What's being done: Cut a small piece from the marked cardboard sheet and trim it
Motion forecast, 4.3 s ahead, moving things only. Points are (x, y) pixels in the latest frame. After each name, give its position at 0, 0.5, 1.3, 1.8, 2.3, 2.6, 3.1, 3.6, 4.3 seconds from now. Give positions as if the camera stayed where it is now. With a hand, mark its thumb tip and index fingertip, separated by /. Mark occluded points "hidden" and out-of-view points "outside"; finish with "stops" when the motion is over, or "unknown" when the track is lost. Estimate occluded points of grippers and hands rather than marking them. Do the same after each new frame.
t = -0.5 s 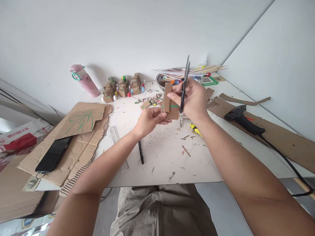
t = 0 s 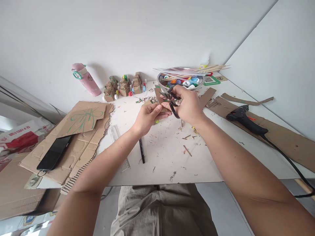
black-handled scissors: (169, 98) (169, 98) (169, 98) (186, 86) (187, 84) (177, 101) (171, 111) (167, 111) (164, 109)
small plain cardboard strip: (159, 97) (159, 96) (158, 96) (157, 94) (155, 92) (142, 85) (144, 86) (147, 87) (144, 85)
small green-striped cardboard piece: (163, 98) (163, 96) (162, 96) (165, 92) (164, 91) (151, 81) (154, 83) (157, 84) (155, 82)
left hand: (169, 103)/(167, 110) (166, 100)/(167, 107) (165, 104)/(162, 107) (163, 103)/(159, 105) (162, 102)/(157, 106) (150, 93)/(143, 98) (151, 95)/(143, 97) (155, 96)/(144, 97) (153, 94)/(143, 96)
right hand: (155, 104)/(168, 99) (155, 104)/(169, 100) (158, 98)/(169, 97) (162, 97)/(176, 94) (160, 93)/(175, 94) (169, 94)/(171, 109) (151, 113)/(168, 116) (149, 110)/(164, 117) (146, 108)/(166, 119)

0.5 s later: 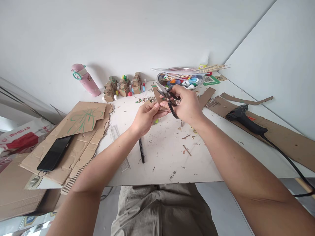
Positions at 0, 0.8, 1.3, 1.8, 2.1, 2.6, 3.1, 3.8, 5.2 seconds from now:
black-handled scissors: (168, 98) (168, 98) (185, 86) (186, 84) (176, 101) (170, 111) (166, 111) (163, 109) (161, 109)
small plain cardboard strip: (158, 96) (157, 96) (156, 94) (154, 93) (141, 86) (143, 86) (146, 87) (143, 85) (143, 83)
small green-striped cardboard piece: (162, 96) (162, 96) (165, 92) (163, 91) (150, 81) (153, 83) (156, 84) (154, 82) (154, 80)
left hand: (165, 100)/(167, 107) (164, 104)/(161, 107) (162, 103)/(159, 106) (162, 102)/(156, 106) (149, 93)/(143, 98) (150, 95)/(143, 97) (154, 96)/(144, 97) (152, 94)/(142, 96) (151, 92)/(143, 94)
right hand: (155, 104)/(168, 100) (158, 98)/(169, 97) (161, 97)/(175, 94) (159, 93)/(174, 94) (168, 94)/(170, 109) (151, 113)/(167, 116) (148, 110)/(164, 117) (145, 108)/(165, 119) (143, 109)/(164, 117)

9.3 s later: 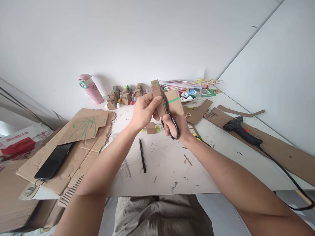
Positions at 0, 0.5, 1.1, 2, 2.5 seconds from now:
black-handled scissors: (168, 116) (184, 114) (182, 109) (185, 107) (191, 105)
small plain cardboard strip: (157, 95) (176, 105) (168, 121) (165, 124) (171, 123)
small green-striped cardboard piece: (173, 102) (171, 114) (170, 125) (168, 124) (173, 124)
left hand: (168, 92)/(156, 105) (181, 103)/(174, 112) (178, 118)/(166, 127) (176, 119)/(161, 126) (179, 121)/(170, 132)
right hand: (159, 112)/(165, 126) (180, 95)/(175, 118) (163, 117)/(173, 118) (166, 112)/(171, 115) (171, 113)/(169, 108)

